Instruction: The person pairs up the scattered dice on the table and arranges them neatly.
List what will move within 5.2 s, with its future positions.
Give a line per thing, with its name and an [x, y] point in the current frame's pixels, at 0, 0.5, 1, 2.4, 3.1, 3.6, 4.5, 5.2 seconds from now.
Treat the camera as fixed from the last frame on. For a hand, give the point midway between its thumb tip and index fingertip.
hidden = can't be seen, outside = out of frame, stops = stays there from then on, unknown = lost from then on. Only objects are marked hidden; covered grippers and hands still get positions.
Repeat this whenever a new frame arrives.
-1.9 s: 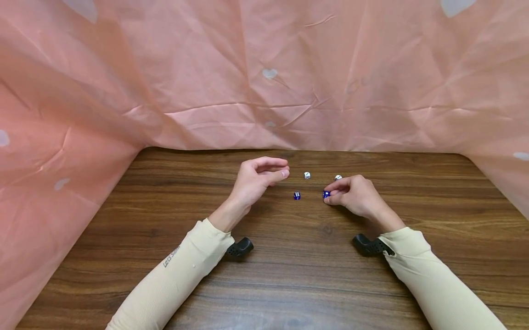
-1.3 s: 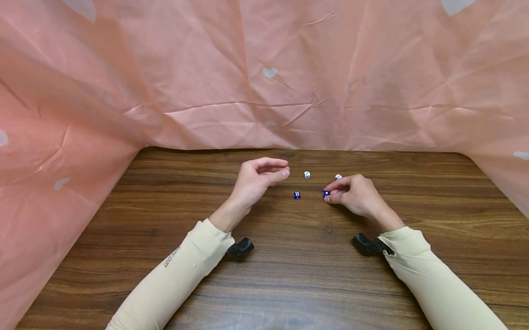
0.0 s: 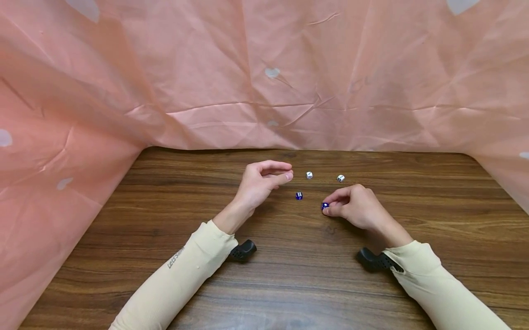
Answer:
blue die: [325, 206] [325, 215] [322, 224] stops
left hand: [296, 171] [297, 172] [297, 172] [297, 171] [298, 182] [295, 193] [297, 200] [299, 200]
right hand: [327, 208] [327, 217] [325, 225] stops

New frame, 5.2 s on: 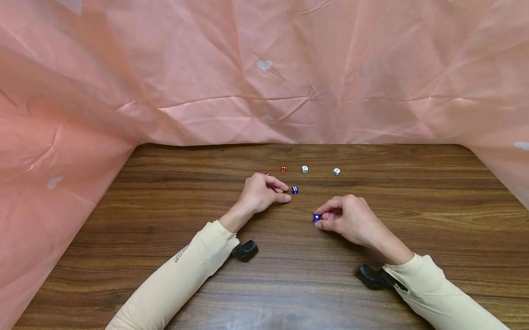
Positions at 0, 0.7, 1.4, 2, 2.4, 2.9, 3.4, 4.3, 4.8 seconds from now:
blue die: [294, 190] [295, 190] [295, 191] [301, 205] [302, 211] [309, 219] stops
left hand: [294, 194] [300, 191] [301, 192] [306, 206] [308, 213] [314, 221] stops

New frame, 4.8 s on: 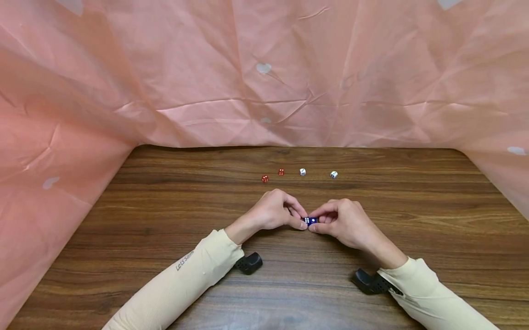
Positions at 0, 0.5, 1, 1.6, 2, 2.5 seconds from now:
right hand: [314, 223] [315, 223] [323, 210] [336, 182] [338, 175] [334, 174]

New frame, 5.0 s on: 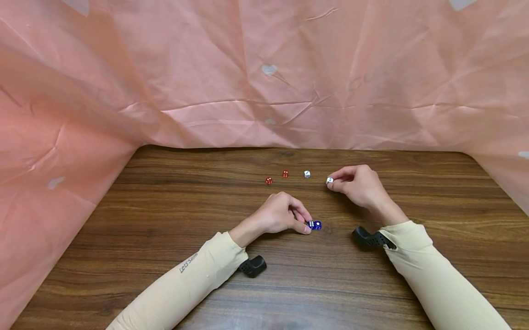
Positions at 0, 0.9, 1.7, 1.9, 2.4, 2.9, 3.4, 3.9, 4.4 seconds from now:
white die: [330, 182] [319, 198] [317, 208] stops
right hand: [333, 182] [322, 199] [321, 209] stops

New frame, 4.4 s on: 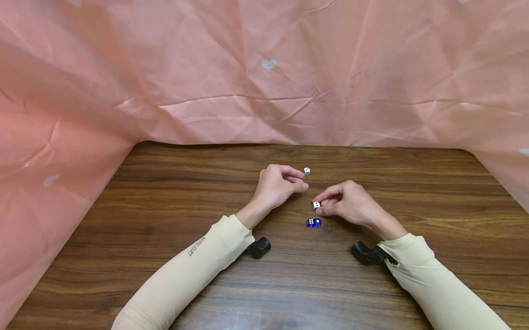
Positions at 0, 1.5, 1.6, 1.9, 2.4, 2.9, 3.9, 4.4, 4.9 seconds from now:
white die: [307, 171] [307, 171] [307, 171] [310, 173] [309, 175] [305, 188] [308, 205] stops
left hand: [311, 182] [313, 172] [313, 172] [315, 174] [315, 177] [311, 190] [313, 208] stops

